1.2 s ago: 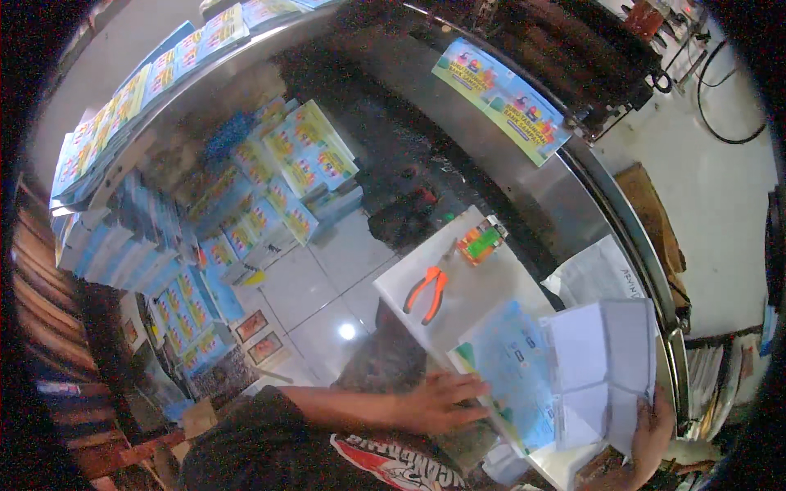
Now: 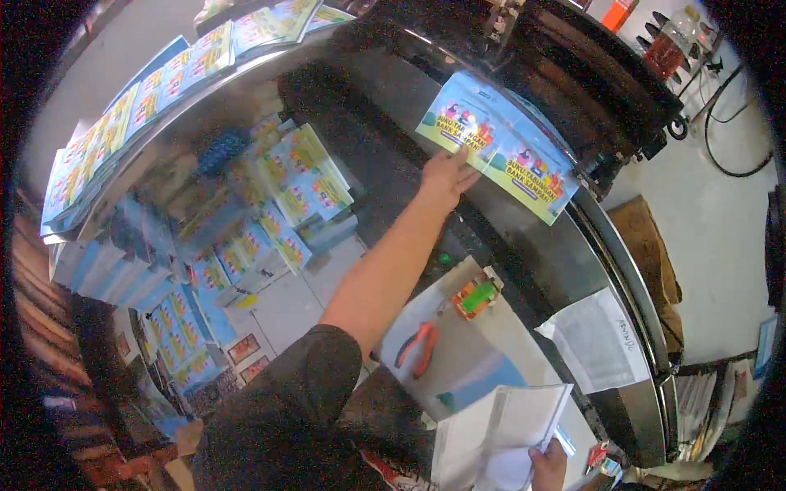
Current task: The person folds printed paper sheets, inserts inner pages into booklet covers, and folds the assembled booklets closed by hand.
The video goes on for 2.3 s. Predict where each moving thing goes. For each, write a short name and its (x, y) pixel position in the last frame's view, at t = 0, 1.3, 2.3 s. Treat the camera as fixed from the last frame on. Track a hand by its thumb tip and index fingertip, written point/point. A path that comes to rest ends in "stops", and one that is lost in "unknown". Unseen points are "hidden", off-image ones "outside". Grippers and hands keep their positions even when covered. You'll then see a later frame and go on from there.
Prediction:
white printed inner pages: (497, 442) (476, 432) (471, 431)
colorful booklet cover sheet: (497, 147) (435, 175) (611, 278)
left hand: (465, 149)/(464, 149) (370, 176)/(362, 152) (601, 293)/(613, 277)
right hand: (532, 448)/(537, 436) (523, 444)/(528, 436) (511, 440)/(515, 428)

